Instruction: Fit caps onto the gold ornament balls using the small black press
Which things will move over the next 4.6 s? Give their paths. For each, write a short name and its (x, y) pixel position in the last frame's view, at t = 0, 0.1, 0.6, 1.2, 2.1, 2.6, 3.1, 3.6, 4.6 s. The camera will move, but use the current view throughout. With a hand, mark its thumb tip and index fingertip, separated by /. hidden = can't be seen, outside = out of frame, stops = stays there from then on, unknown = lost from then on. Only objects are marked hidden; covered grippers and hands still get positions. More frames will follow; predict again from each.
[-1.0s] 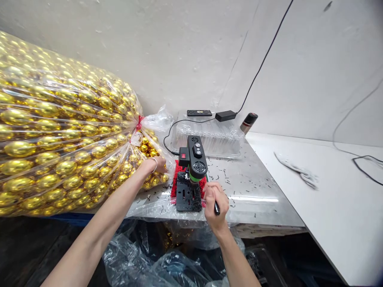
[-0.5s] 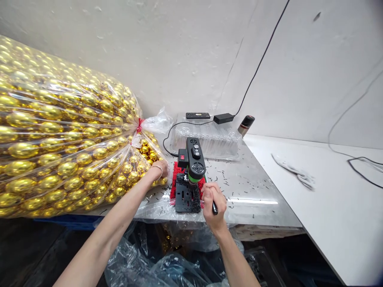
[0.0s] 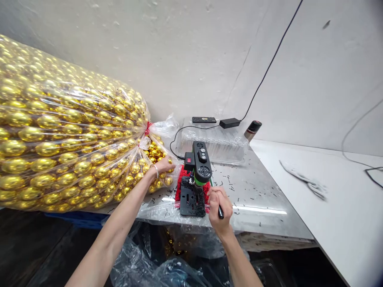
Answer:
black press lever handle: (220, 211) (219, 211) (219, 212) (221, 211) (226, 200) (225, 203) (213, 216) (215, 217) (221, 212)
gold ornament ball: hidden (166, 161) (169, 162) (184, 195) (184, 191) (194, 193) (195, 193) (194, 194) (205, 246)
gold ornament ball: hidden hidden (162, 171) (177, 207) (177, 203) hidden hidden hidden (181, 216)
left hand: (175, 154)/(174, 153) (170, 153)/(172, 154) (167, 162)/(170, 157) (183, 193)/(184, 188) (185, 192)/(184, 185) (195, 198)/(193, 189) (195, 199)/(193, 190) (195, 199)/(193, 190) (181, 201)/(190, 209)
right hand: (214, 195)/(209, 205) (213, 196)/(209, 205) (213, 197)/(208, 206) (214, 195)/(209, 205) (217, 184)/(213, 196) (217, 188)/(212, 198) (209, 203)/(204, 208) (211, 201)/(206, 209) (214, 195)/(209, 205)

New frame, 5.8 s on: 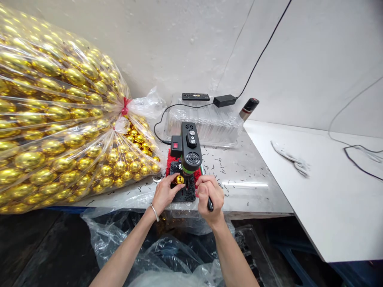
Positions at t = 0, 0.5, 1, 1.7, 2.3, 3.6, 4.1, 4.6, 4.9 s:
gold ornament ball: (180, 180) (181, 181) (183, 180) (183, 183) (163, 266) hidden hidden hidden hidden
gold ornament ball: hidden hidden hidden hidden hidden hidden (141, 133) (161, 169) (166, 180)
gold ornament ball: hidden hidden hidden hidden hidden hidden (139, 145) (149, 186) (156, 198)
left hand: (183, 183)/(181, 174) (184, 185)/(182, 176) (185, 185)/(184, 176) (185, 185)/(184, 176) (158, 167)/(163, 162) (162, 145)/(160, 149) (139, 129)/(144, 129) (158, 167)/(163, 160) (164, 178)/(168, 178)

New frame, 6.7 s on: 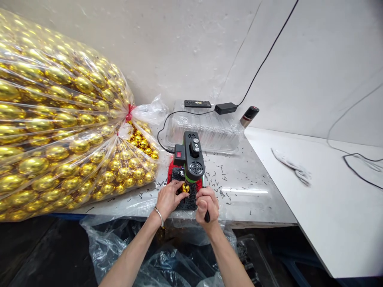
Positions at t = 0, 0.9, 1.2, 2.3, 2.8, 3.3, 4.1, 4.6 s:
black press lever handle: (206, 215) (220, 213) (220, 211) (221, 209) (220, 210) (216, 212) (201, 214) (220, 208)
gold ornament ball: (186, 188) (184, 239) hidden hidden hidden hidden hidden hidden
gold ornament ball: hidden (168, 255) (172, 246) (179, 186) (183, 189) (185, 188) (186, 188) (180, 218)
left hand: (188, 193)/(185, 184) (181, 225)/(184, 241) (177, 244)/(179, 234) (182, 189)/(179, 181) (185, 192)/(184, 183) (187, 193)/(185, 183) (187, 193)/(185, 183) (184, 224)/(180, 206)
right hand: (204, 202)/(196, 205) (213, 199)/(202, 204) (210, 195)/(203, 197) (212, 191)/(203, 198) (211, 192)/(203, 200) (208, 195)/(202, 204) (199, 204)/(193, 207) (212, 189)/(206, 203)

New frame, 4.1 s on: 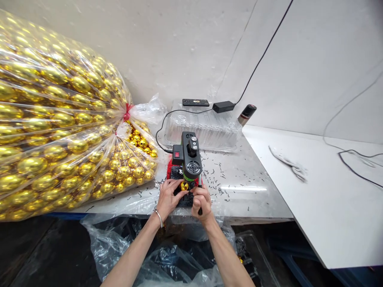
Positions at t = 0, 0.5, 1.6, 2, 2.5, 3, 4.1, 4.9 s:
black press lever handle: (200, 210) (218, 203) (213, 207) (213, 207) (219, 202) (217, 205) (210, 210) (215, 205)
gold ornament ball: (185, 186) (180, 214) hidden hidden hidden hidden hidden hidden
gold ornament ball: hidden hidden (150, 148) (171, 184) (178, 184) (183, 186) (184, 185) hidden
gold ornament ball: hidden hidden (143, 161) (166, 199) hidden hidden hidden (173, 226)
left hand: (186, 190)/(184, 180) (184, 220)/(179, 203) (149, 144)/(153, 142) (172, 180)/(171, 182) (183, 185)/(180, 179) (185, 189)/(184, 181) (186, 188)/(183, 182) (176, 219)/(176, 211)
right hand: (197, 200)/(192, 203) (210, 185)/(204, 198) (207, 190)/(201, 201) (207, 190)/(201, 200) (209, 184)/(205, 197) (208, 187)/(204, 198) (205, 193)/(199, 201) (208, 189)/(202, 199)

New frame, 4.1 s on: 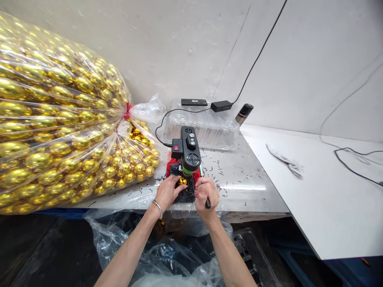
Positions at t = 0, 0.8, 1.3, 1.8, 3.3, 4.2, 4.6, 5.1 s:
black press lever handle: (207, 203) (211, 197) (211, 199) (210, 201) (212, 195) (210, 199) stops
gold ornament ball: hidden (171, 217) (178, 180) (184, 181) (163, 256) hidden hidden hidden
gold ornament ball: hidden hidden hidden hidden hidden hidden (167, 174) (178, 182)
left hand: (185, 184)/(182, 178) (175, 213)/(176, 206) (180, 182)/(178, 174) (185, 185)/(182, 178) (167, 181)/(169, 172) (156, 140)/(158, 140) (166, 172)/(171, 166) (182, 182)/(180, 175)
right hand: (203, 186)/(197, 194) (205, 182)/(200, 191) (204, 183)/(198, 193) (203, 185)/(197, 193) (205, 178)/(201, 192) (203, 182)/(199, 193) stops

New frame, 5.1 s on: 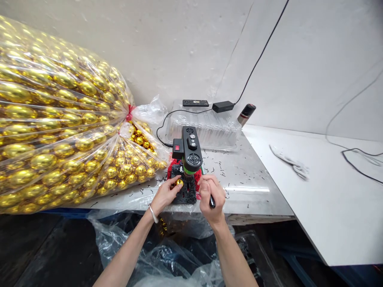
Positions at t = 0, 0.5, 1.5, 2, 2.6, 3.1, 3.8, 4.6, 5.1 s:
black press lever handle: (212, 201) (211, 202) (214, 199) (211, 201) (211, 202) (210, 203) (203, 206) (212, 202) (212, 202)
gold ornament ball: hidden hidden hidden (171, 243) (175, 182) (182, 181) (184, 184) (183, 222) hidden
left hand: (183, 184)/(181, 176) (187, 186)/(184, 180) (186, 189)/(183, 183) (176, 229)/(180, 230) (177, 180)/(174, 177) (184, 183)/(180, 178) (186, 188)/(185, 179) (183, 211)/(184, 195) (157, 159)/(154, 159)
right hand: (205, 185)/(199, 194) (204, 185)/(199, 196) (205, 184)/(200, 195) (204, 185)/(199, 194) (204, 185)/(198, 196) (203, 187)/(198, 195) (200, 194)/(193, 197) (205, 186)/(199, 196) (205, 185)/(200, 196)

